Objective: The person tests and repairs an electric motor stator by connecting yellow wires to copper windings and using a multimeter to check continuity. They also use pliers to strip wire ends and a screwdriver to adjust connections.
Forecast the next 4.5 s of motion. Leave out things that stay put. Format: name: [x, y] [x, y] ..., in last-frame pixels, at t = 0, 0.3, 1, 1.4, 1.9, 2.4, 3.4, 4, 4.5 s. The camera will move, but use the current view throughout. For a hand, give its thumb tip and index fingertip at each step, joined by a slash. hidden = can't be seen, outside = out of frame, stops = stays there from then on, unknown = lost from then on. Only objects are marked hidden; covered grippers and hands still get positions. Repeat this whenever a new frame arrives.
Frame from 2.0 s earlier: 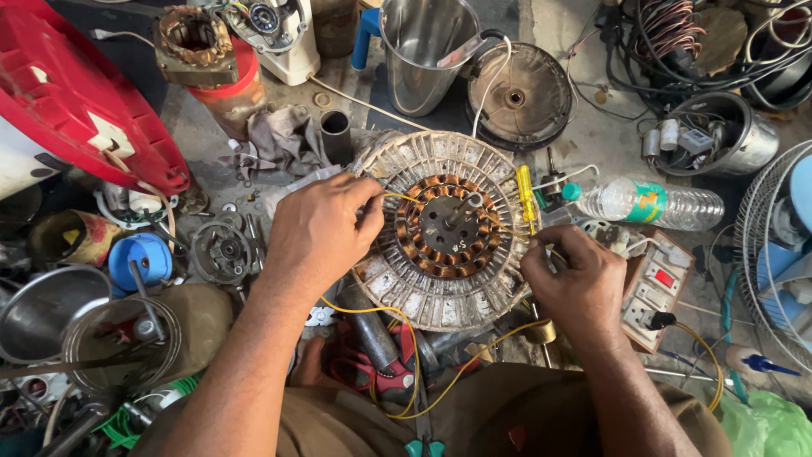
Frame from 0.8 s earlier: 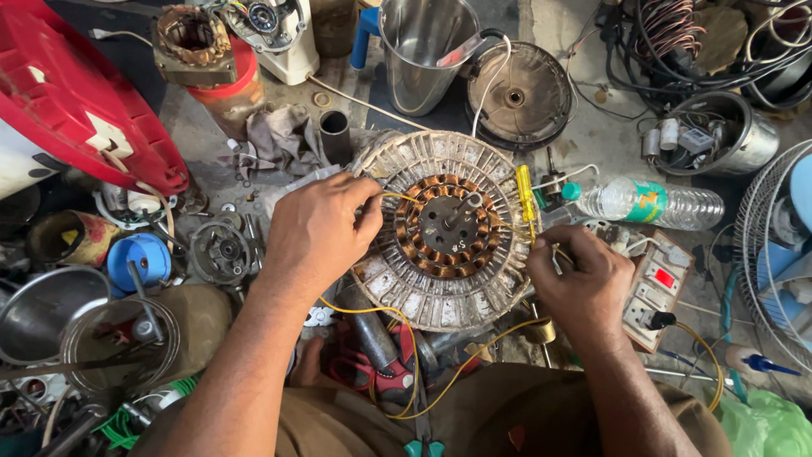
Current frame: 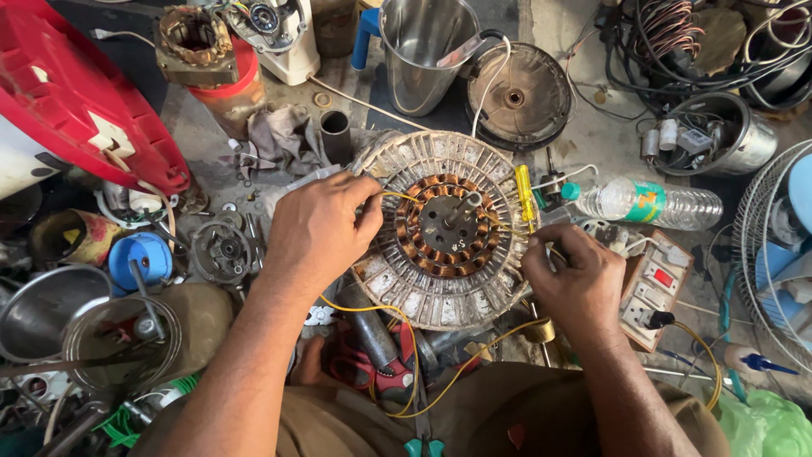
yellow test wire: [370, 308] [371, 307] [370, 308] [367, 302] [410, 364] [316, 439] [269, 397] [209, 348] [213, 361]
yellow test wire: [488, 344] [489, 343] [488, 341] [483, 338] [448, 356] [328, 435] [278, 387] [216, 342] [219, 355]
left hand: [379, 200]/[372, 195] [379, 200]/[372, 196] [378, 201]/[371, 197] [371, 189]/[367, 182] [392, 309]/[395, 306] [214, 376]/[207, 362] [154, 345]/[150, 326] [143, 271]/[152, 269] [103, 306]/[112, 309]
right hand: [536, 243]/[540, 239] [537, 244]/[540, 240] [542, 251]/[547, 248] [574, 238]/[576, 238] [501, 346]/[500, 327] [573, 367]/[581, 345] [395, 443]/[398, 408] [393, 453]/[396, 426] outside

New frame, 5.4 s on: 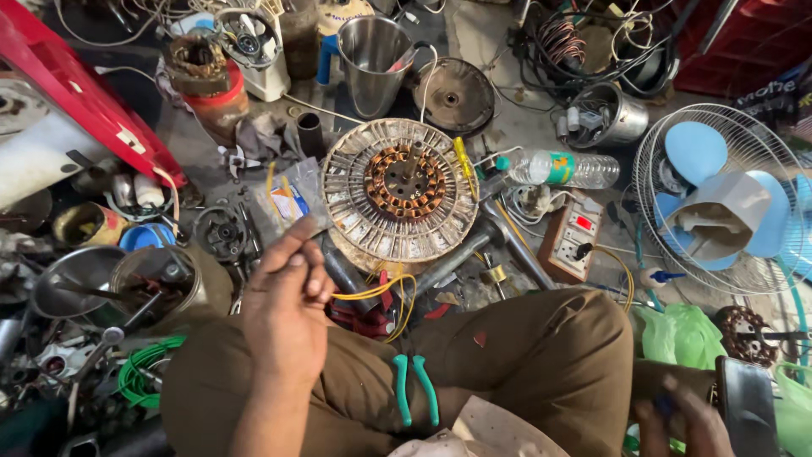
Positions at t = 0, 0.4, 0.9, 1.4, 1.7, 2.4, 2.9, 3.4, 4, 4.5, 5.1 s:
yellow test wire: [355, 297] [344, 238] [330, 237] [295, 241] [315, 292] [329, 308] [331, 312] [331, 310] [330, 311] [331, 306] [339, 287]
yellow test wire: [360, 293] [359, 238] [343, 237] [307, 241] [319, 282] [333, 284] [334, 288] [333, 287] [332, 288] [333, 284] [340, 267]
black marker with blue tip: [667, 409] [408, 314] [374, 314] [358, 317] [430, 294] [470, 225] [460, 229] [461, 233] [470, 237] [566, 219] [503, 208]
blue marker cap: [664, 404] [406, 307] [354, 294] [335, 302] [255, 263] [272, 245] [275, 253] [276, 252] [275, 253] [275, 248] [291, 225]
left hand: [301, 261]/[305, 226] [390, 310]/[375, 268] [336, 286]/[352, 266] [315, 280]/[323, 265] [226, 241]/[236, 233] [257, 221]/[267, 217] [256, 231]/[269, 226] [256, 230]/[268, 224] [257, 231]/[268, 224] [257, 227]/[267, 222] [277, 202]/[289, 197]
right hand: [655, 396]/[676, 378] [398, 331]/[397, 299] [389, 321]/[372, 344] [359, 326]/[347, 339] [425, 307]/[433, 267] [454, 218]/[464, 203] [443, 223]/[452, 209] [444, 226]/[451, 213] [451, 228]/[457, 215] [559, 210]/[566, 209] [487, 207]/[491, 200]

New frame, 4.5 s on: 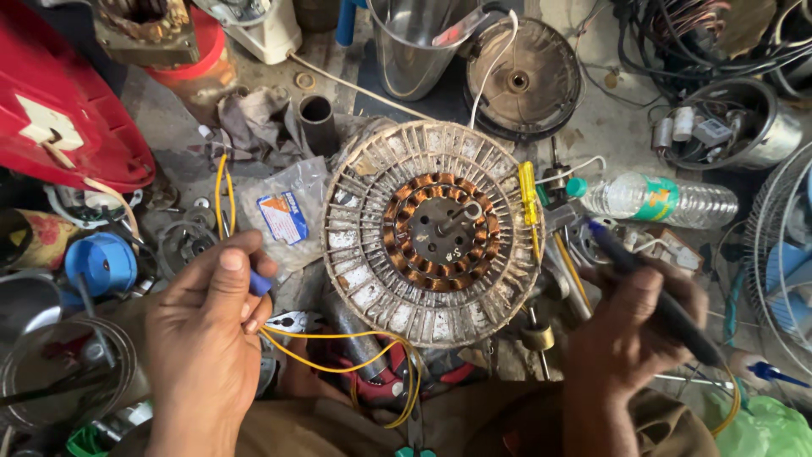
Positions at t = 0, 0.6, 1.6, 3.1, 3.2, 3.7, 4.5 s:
yellow test wire: [324, 367] [338, 337] [341, 335] [345, 316] [346, 308] [398, 398] [408, 437]
yellow test wire: [330, 335] [342, 310] [346, 309] [350, 292] [342, 288] [402, 380] [413, 419]
black marker with blue tip: [657, 294] [565, 251] [542, 228] [637, 283] [619, 312] [481, 403] [440, 402]
blue marker cap: [259, 283] [283, 252] [291, 250] [303, 232] [311, 221] [373, 333] [401, 371]
left hand: [236, 256]/[252, 245] [264, 223]/[282, 212] [275, 220]/[293, 212] [286, 204]/[304, 194] [298, 206]/[310, 184] [352, 334]/[374, 298] [413, 393]/[419, 365]
right hand: [652, 281]/[660, 278] [544, 248]/[551, 235] [515, 223]/[527, 215] [618, 277]/[635, 264] [608, 317]/[619, 291] [478, 429]/[484, 384] [457, 417]/[454, 381]

